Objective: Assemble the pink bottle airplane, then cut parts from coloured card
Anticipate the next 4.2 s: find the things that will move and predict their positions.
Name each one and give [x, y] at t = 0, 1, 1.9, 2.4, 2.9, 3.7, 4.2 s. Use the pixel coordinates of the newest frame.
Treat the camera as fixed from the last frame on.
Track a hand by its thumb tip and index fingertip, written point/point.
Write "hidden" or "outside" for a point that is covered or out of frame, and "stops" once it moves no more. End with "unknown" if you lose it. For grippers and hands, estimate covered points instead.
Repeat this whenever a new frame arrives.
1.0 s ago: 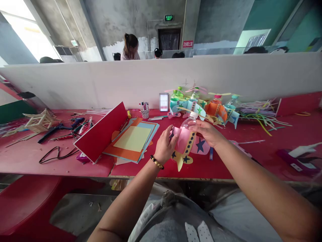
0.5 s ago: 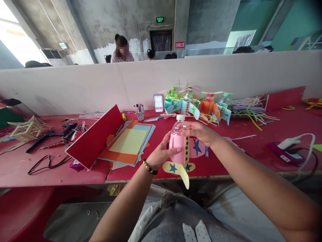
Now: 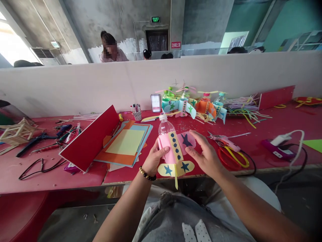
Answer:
pink bottle airplane: [170, 145] [177, 145] [203, 110] [198, 109] [195, 110] stops
left hand: [170, 148]/[167, 136] [178, 149]/[175, 129] [175, 131]/[172, 124] [175, 131]/[172, 125] [175, 132]/[173, 125] [175, 131]/[172, 126] [174, 131]/[172, 136]
right hand: [187, 147]/[189, 132] [187, 138]/[187, 123] [200, 103]/[203, 100] [197, 101]/[199, 99] [194, 102]/[197, 102] [196, 103]/[196, 101] [207, 109]/[208, 106]

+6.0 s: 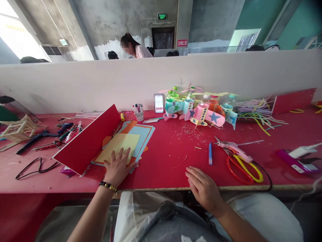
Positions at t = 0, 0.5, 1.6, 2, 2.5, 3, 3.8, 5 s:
large orange card sheet: [115, 162] [115, 162] [115, 162] [115, 162] [100, 157] [106, 144] [114, 143] [103, 157]
stack of coloured card with yellow top sheet: [121, 147] [121, 146] [127, 147] [127, 143] [125, 141] [129, 137] [125, 135] [129, 142]
left hand: [135, 161]/[128, 148] [136, 160]/[135, 150] [125, 157]/[126, 154] [130, 156]/[132, 153] [136, 157]/[129, 152] [124, 150]/[121, 150] [121, 142]/[116, 145] [135, 163]/[130, 161]

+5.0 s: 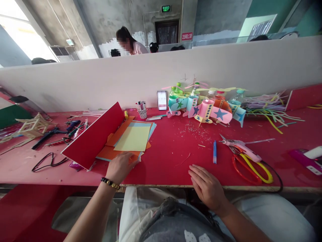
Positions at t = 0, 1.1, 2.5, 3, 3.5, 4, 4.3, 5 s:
large orange card sheet: [108, 153] hidden [161, 154] [177, 163] stops
blue marker pen: [215, 152] [215, 152] [215, 152] [210, 146] [186, 137] [167, 126] [191, 140] [194, 147]
right hand: [194, 178]/[187, 171] [194, 179]/[187, 172] [214, 157]/[215, 151] [216, 156]/[214, 152] [191, 146]/[187, 145] [190, 147]/[188, 150] [205, 139]/[203, 137] [204, 145]/[202, 144]

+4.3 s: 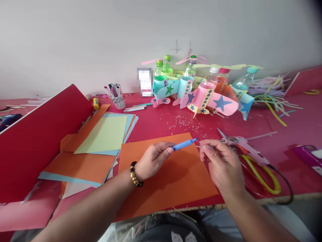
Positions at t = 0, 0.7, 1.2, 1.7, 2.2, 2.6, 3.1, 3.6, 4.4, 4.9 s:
blue marker pen: [183, 145] [188, 156] [187, 156] [86, 76] [131, 94] [140, 108] [124, 97] [102, 81] stops
bunch of white and teal pens: [137, 108] [137, 108] [137, 108] [137, 108] [137, 108] [143, 105] [143, 104] [105, 75] [106, 77] [106, 80]
left hand: [173, 149]/[179, 150] [178, 158]/[184, 155] [179, 158]/[182, 157] [99, 81]/[97, 80] [129, 98]/[128, 99] [137, 109]/[140, 104] [137, 109]/[138, 107] [113, 86]/[110, 85] [115, 83]/[112, 83] [112, 80]/[107, 81]
right hand: [205, 146]/[201, 143] [203, 156]/[199, 153] [199, 159]/[194, 148] [189, 162]/[184, 148] [189, 164]/[183, 152] [189, 164]/[184, 151] [190, 165]/[184, 152] [188, 165]/[182, 153] [188, 166]/[181, 153] unknown

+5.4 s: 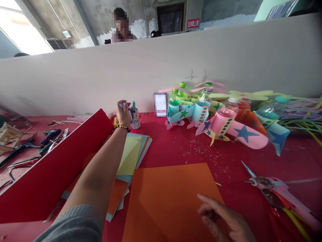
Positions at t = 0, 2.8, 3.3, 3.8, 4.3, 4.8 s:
large orange card sheet: [170, 204] [170, 204] [170, 204] [170, 204] [170, 204] [190, 222]
blue marker pen: [122, 106] hidden hidden hidden [138, 110] [138, 110]

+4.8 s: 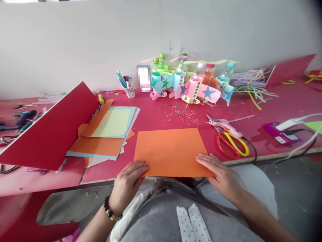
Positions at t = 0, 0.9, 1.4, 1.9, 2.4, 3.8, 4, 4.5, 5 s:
large orange card sheet: [172, 153] [170, 146] [173, 146] [174, 146] [170, 146] [168, 148] [169, 148] [168, 148] [174, 148]
left hand: [143, 174]/[149, 169] [141, 153]/[137, 156] [141, 153]/[139, 148] [159, 173]/[163, 156] [159, 173]/[163, 157] [162, 175]/[170, 160] [163, 176]/[170, 161] [163, 176]/[171, 161] [165, 179]/[170, 161]
right hand: [211, 171]/[196, 160] [202, 151]/[204, 139] [202, 149]/[203, 140] [200, 151]/[199, 146] [202, 152]/[200, 150] [203, 157]/[196, 149] [181, 169]/[173, 154] [176, 179]/[171, 156] [177, 173]/[170, 157]

